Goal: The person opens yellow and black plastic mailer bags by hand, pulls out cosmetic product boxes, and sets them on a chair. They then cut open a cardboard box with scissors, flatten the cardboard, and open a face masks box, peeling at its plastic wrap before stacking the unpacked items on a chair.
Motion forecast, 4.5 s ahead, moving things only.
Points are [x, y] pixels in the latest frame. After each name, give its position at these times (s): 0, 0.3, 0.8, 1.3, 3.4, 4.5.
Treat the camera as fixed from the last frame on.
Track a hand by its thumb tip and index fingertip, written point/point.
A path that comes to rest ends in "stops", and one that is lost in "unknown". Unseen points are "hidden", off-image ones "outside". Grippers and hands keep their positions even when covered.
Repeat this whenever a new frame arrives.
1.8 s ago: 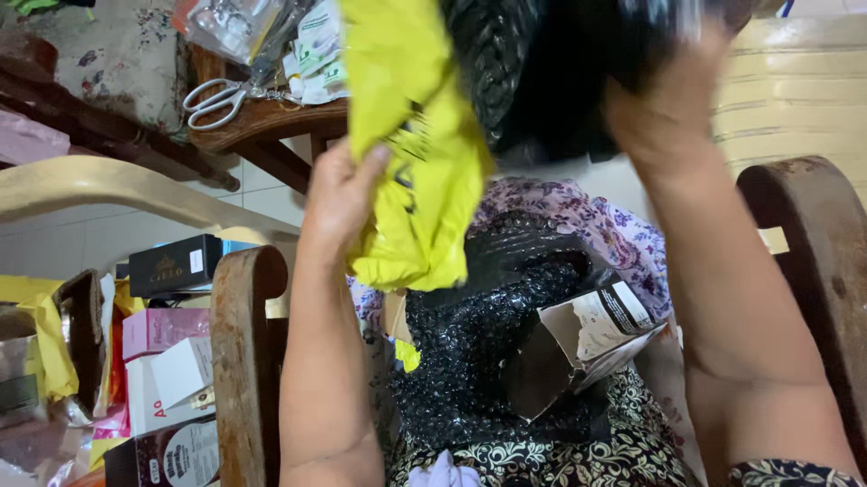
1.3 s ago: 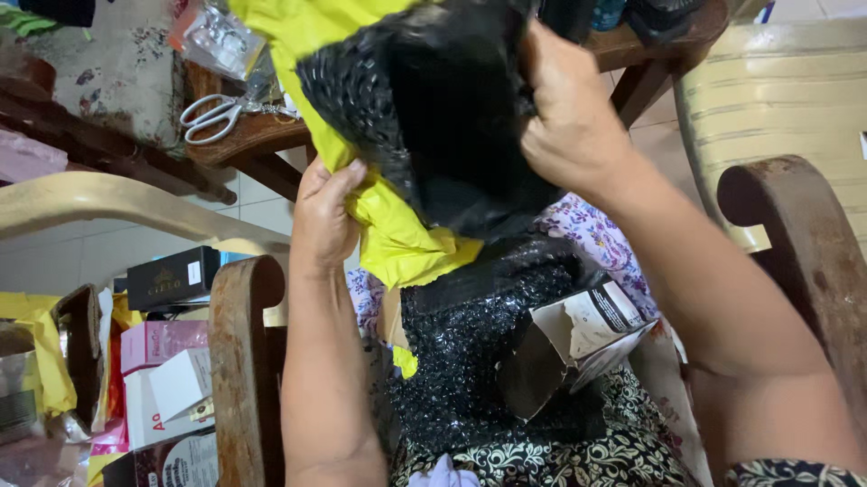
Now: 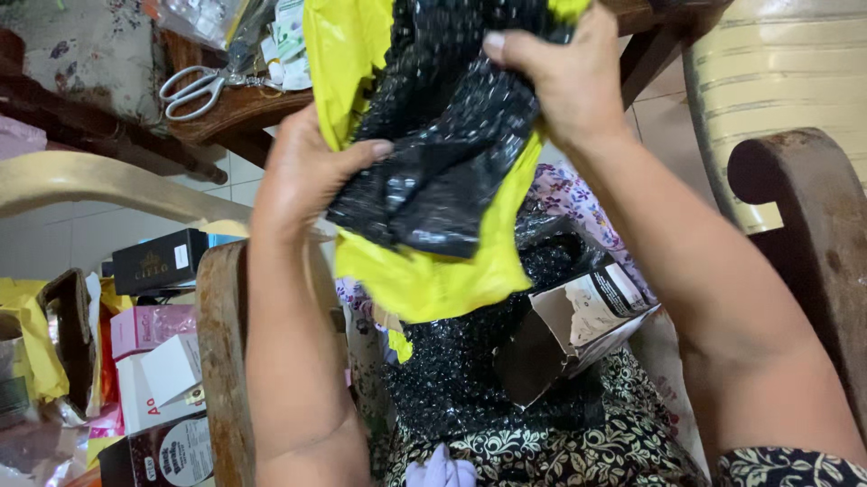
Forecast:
torn yellow plastic mailer bag: [427, 271] [453, 219] [482, 192] [514, 162] hidden [831, 19]
small black bubble wrap pouch: [440, 129] [440, 107] [472, 98] [505, 89] hidden [721, 152]
large black plastic mailer with bubble wrap: [454, 365] [454, 365] [454, 365] [472, 309] [495, 347] [231, 431]
left hand: [385, 142]/[368, 92] [437, 169]/[383, 87] [454, 248]/[438, 196] [468, 265]/[461, 204] [500, 359]/[507, 330] [252, 289]/[238, 269]
right hand: [489, 59]/[499, 25] [473, 84]/[484, 47] unknown

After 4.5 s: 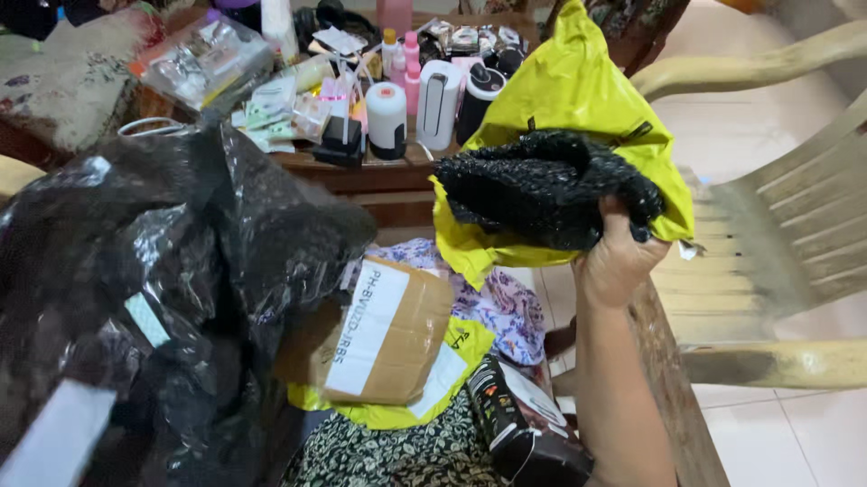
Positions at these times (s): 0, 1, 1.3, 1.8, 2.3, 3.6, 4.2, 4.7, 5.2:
torn yellow plastic mailer bag: [569, 115] [348, 287] [370, 315] [343, 334] [345, 321] [383, 360] stops
small black bubble wrap pouch: [542, 187] [414, 326] [454, 284] [390, 296] [407, 297] [398, 317] stops
large black plastic mailer with bubble wrap: [169, 311] [189, 271] [194, 254] [210, 293] [218, 263] [147, 300] [163, 280] [240, 299] [302, 280]
left hand: [202, 255]/[195, 236] [234, 383]/[228, 367] [244, 374]/[238, 358] [243, 370]/[236, 353] [233, 374]/[223, 355] [235, 375]/[223, 362] [212, 344]/[216, 329] [190, 253]/[228, 235] [157, 190]/[223, 177]
right hand: [604, 190]/[651, 169] [423, 270]/[417, 250] [456, 235]/[449, 228] [434, 290]/[442, 237] [386, 402]/[349, 362] [306, 308]/[313, 310] [327, 287]/[319, 268] [367, 266]/[375, 220] [380, 236]/[375, 220]

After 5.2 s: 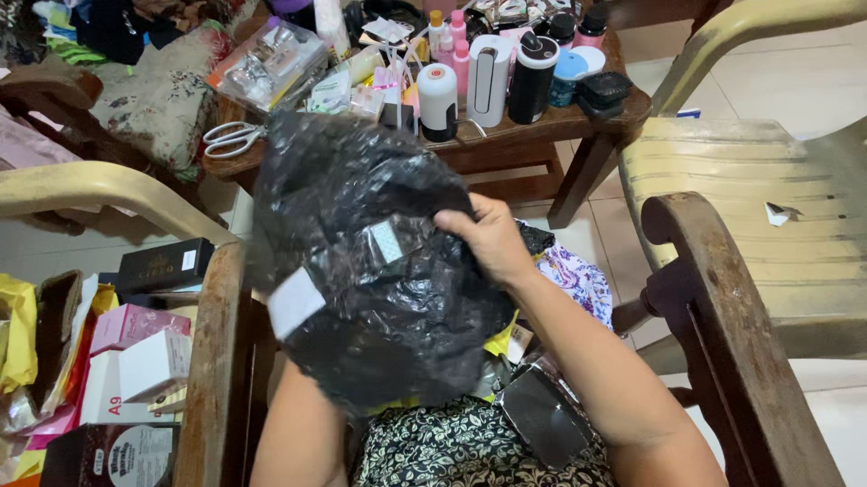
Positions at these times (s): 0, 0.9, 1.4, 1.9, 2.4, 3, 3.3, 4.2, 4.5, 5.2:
torn yellow plastic mailer bag: [501, 338] [501, 338] [501, 338] [501, 338] [501, 338] [501, 338] [501, 338] [501, 338] [501, 338] [495, 288]
small black bubble wrap pouch: [536, 239] [536, 239] [536, 239] [536, 239] [536, 239] [536, 239] [508, 249] [468, 262] [453, 235] [453, 235]
large black plastic mailer with bubble wrap: [373, 264] [465, 250] [449, 241] [464, 247] [450, 240] [429, 264] [443, 250] [450, 182] [457, 254] [462, 220]
left hand: [246, 185]/[297, 172] [394, 257]/[364, 211] [407, 305]/[382, 212] [389, 263]/[391, 251] [393, 225]/[369, 185] [450, 293]/[446, 257] [435, 258]/[436, 240] [426, 222]/[419, 183] [487, 288]/[458, 249] [440, 255]/[441, 209]
right hand: [442, 220]/[436, 207] [495, 324]/[463, 318] [531, 252]/[518, 238] [566, 254]/[559, 235] [516, 242]/[535, 225] [463, 283]/[460, 242] [506, 229]/[526, 200] [481, 306]/[466, 302] [525, 269]/[509, 266] [512, 246]/[523, 247]

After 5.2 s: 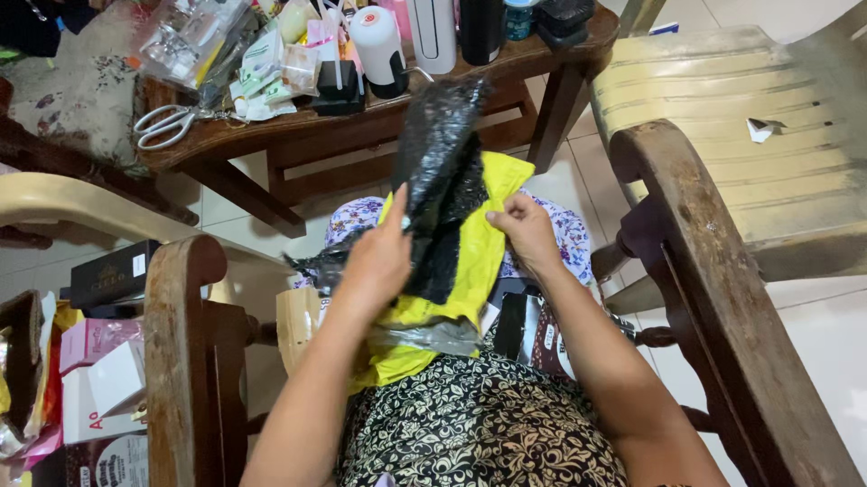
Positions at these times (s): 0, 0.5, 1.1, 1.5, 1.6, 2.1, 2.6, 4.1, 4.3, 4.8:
torn yellow plastic mailer bag: [467, 264] [488, 285] [443, 230] [454, 226] [448, 226] [468, 235] [478, 271] [467, 286] [457, 291] [440, 272]
small black bubble wrap pouch: [444, 257] [444, 190] [513, 234] [522, 240] [522, 247] [532, 251] [513, 263] [510, 266] [516, 282] [500, 269]
large black plastic mailer with bubble wrap: [423, 196] [454, 217] [497, 164] [517, 159] [517, 159] [530, 164] [497, 186] [485, 186] [505, 204] [551, 263]
flattened brown cardboard box: [301, 325] [301, 325] [370, 290] [347, 298] [345, 305] [405, 341] [469, 379] [444, 360] [395, 357] [375, 340]
yellow mailer bag with white label: [393, 363] [393, 363] [393, 363] [393, 363] [439, 315] [358, 278] [379, 296] [380, 282] [341, 264] [345, 246]
left hand: [405, 238]/[399, 187] [471, 275]/[482, 225] [368, 254]/[358, 219] [449, 354]/[422, 287] [439, 341]/[421, 295] [320, 254]/[341, 240] [337, 250]/[353, 240] [386, 300]/[385, 280] [297, 262]/[313, 248] [294, 251]/[312, 237]
right hand: [485, 215]/[497, 214] [507, 202]/[489, 195] [559, 179]/[532, 174] [559, 175]/[530, 162] [561, 174]/[533, 161] [561, 159]/[537, 149] [558, 182]/[539, 176] [556, 178]/[533, 170] [555, 182]/[528, 174] [516, 211]/[499, 207]

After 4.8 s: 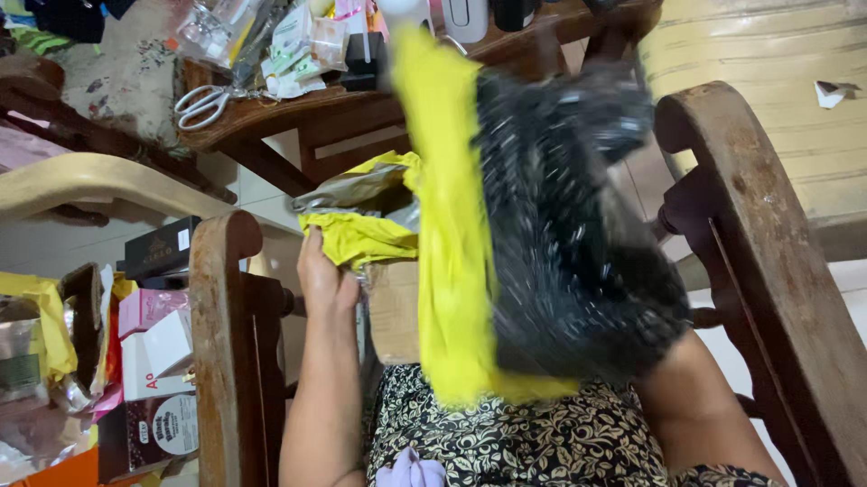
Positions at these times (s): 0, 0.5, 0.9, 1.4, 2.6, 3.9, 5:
torn yellow plastic mailer bag: [458, 237] [347, 270] [337, 283] [481, 261] [539, 298] stops
small black bubble wrap pouch: [522, 237] [387, 249] [382, 255] [500, 212] [514, 292] stops
large black plastic mailer with bubble wrap: [576, 230] [449, 303] [453, 315] [573, 230] [464, 272] [442, 299] [442, 299]
flattened brown cardboard box: [396, 311] [406, 299] [415, 289] [427, 276] [324, 195] [429, 201] [493, 132]
yellow mailer bag with white label: [363, 216] [372, 185] [356, 184] [351, 174] [137, 100] [352, 127] [279, 144]
left hand: [314, 223]/[330, 209] [334, 216]/[357, 204] [355, 221]/[361, 214] [279, 172]/[293, 165] [231, 175]/[216, 147] [289, 152]/[283, 154] [261, 165]/[254, 161]
right hand: [539, 176]/[520, 173] [447, 249]/[443, 228] [444, 244]/[440, 228] [479, 218]/[468, 206] [506, 226]/[531, 169] [513, 185]/[511, 171] [643, 138]/[640, 128]

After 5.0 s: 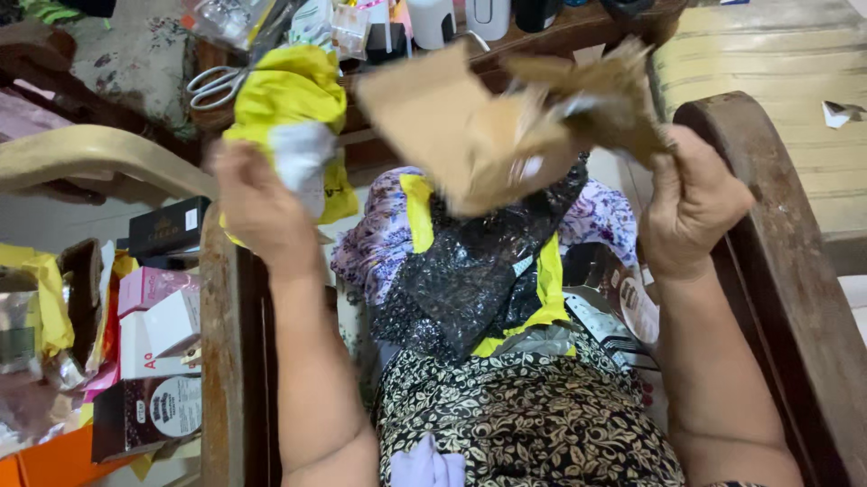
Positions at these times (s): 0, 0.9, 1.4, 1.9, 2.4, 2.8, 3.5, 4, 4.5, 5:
large black plastic mailer with bubble wrap: [467, 277] [487, 213] [449, 304] [449, 304] [449, 304] [449, 304] [449, 304] [449, 304] [449, 304] [476, 230]
flattened brown cardboard box: [508, 129] [598, 224] [608, 245] [579, 272] stops
yellow mailer bag with white label: [291, 135] [404, 174] [410, 187] [441, 193] [445, 140] [417, 168] [446, 117] [450, 164] [543, 71] [558, 71]
left hand: [271, 156]/[264, 152] [434, 224]/[422, 171] [412, 210]/[396, 163] [379, 205]/[370, 157] [347, 184]/[361, 162] [327, 176]/[342, 166] [351, 141]/[324, 96] [410, 148]/[425, 102] [284, 108]/[281, 100] [495, 275]/[486, 203]
right hand: [652, 143]/[649, 133] [635, 285]/[629, 278] [621, 256]/[632, 249] [487, 159]/[490, 111] [538, 155]/[537, 99] [536, 129]/[526, 108] [528, 59]/[525, 37] [503, 95]/[511, 42] outside [740, 35]/[717, 13]

